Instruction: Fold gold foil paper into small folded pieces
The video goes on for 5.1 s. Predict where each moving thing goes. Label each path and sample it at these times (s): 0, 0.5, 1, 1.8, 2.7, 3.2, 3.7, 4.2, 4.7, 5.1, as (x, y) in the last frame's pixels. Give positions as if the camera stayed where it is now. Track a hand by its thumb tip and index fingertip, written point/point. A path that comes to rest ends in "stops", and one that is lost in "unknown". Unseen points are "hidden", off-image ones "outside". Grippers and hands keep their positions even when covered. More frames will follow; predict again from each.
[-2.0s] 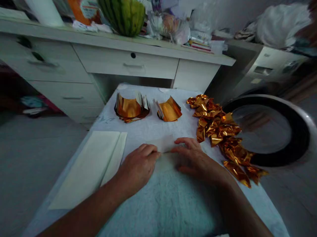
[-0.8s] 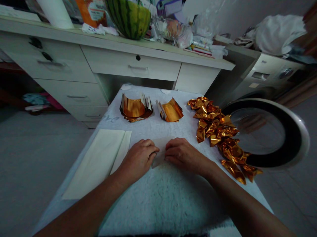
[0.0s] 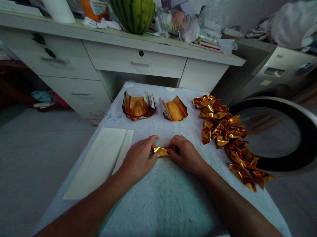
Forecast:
left hand: (157, 153)/(158, 139) (155, 152)/(151, 144) (155, 152)/(156, 142) (154, 151)/(160, 144) (154, 152)/(157, 150) (155, 152)/(157, 150) (155, 152)/(157, 152) (155, 152)/(157, 151) (158, 150)/(158, 154) (156, 152)/(159, 156)

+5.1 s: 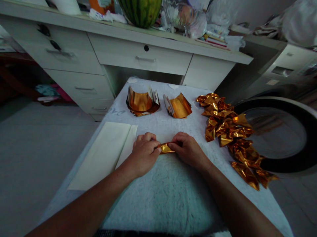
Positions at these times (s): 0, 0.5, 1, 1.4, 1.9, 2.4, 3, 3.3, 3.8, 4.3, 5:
left hand: (159, 147)/(162, 152) (157, 151)/(159, 141) (157, 146)/(162, 140) (157, 147)/(163, 139) (156, 148)/(165, 141) (157, 147)/(163, 140) (158, 147)/(161, 144) (160, 149)/(162, 151) (158, 152)/(157, 157) (158, 152)/(161, 142) (158, 149)/(158, 138)

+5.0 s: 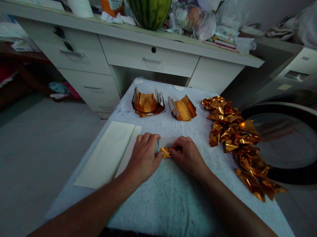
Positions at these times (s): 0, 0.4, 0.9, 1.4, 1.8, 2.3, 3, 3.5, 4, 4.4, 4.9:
left hand: (160, 151)/(161, 140) (160, 150)/(163, 138) (160, 152)/(162, 154) (159, 167)/(167, 155) (159, 168)/(168, 155) (159, 169)/(169, 157) (159, 170)/(169, 157) (160, 170)/(170, 156) stops
right hand: (170, 149)/(173, 152) (170, 148)/(172, 151) (170, 148)/(174, 151) (170, 148)/(174, 151) (170, 148)/(174, 151) (171, 145)/(169, 134) (173, 146)/(169, 141) (169, 143)/(164, 138) (167, 143)/(169, 147) (171, 145)/(170, 148) (173, 145)/(171, 147)

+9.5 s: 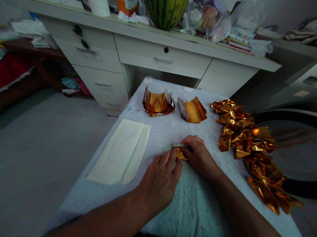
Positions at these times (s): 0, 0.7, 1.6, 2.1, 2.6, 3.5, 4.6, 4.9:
gold foil sheet with white backing: (180, 151) (180, 151) (178, 151) (178, 150) (182, 151) (185, 151) stops
left hand: (173, 173)/(179, 162) (174, 174)/(179, 162) (172, 173)/(179, 160) (172, 173)/(179, 158) (170, 171)/(178, 159) (168, 168)/(178, 158) (179, 167)/(183, 158) (177, 167)/(185, 158)
right hand: (182, 147)/(181, 148) (183, 147)/(180, 145) (180, 149)/(179, 143) (181, 149)/(179, 142) (187, 143)/(188, 133) (198, 148)/(199, 139) (199, 152)/(198, 136) (203, 154)/(197, 146)

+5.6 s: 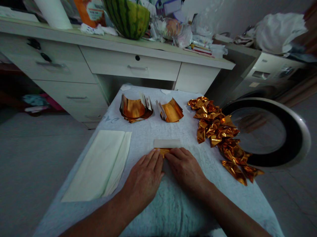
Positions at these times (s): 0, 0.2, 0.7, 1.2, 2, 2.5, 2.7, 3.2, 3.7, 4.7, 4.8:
left hand: (158, 168)/(161, 156) (156, 172)/(160, 157) (155, 175)/(159, 159) (153, 172)/(156, 159) (165, 178)/(168, 159) (165, 162)/(169, 156) (162, 155)/(165, 156) (155, 149)/(162, 147) (155, 160)/(162, 156) (161, 156)/(162, 161) (161, 156)/(162, 161)
right hand: (169, 161)/(165, 160) (163, 172)/(161, 158) (168, 184)/(169, 159) (180, 180)/(179, 159) (188, 174)/(186, 157) (175, 155)/(174, 155) (175, 154)/(174, 155) (175, 154)/(172, 155) (170, 160)/(167, 161) (169, 155)/(172, 157) (169, 155)/(172, 156)

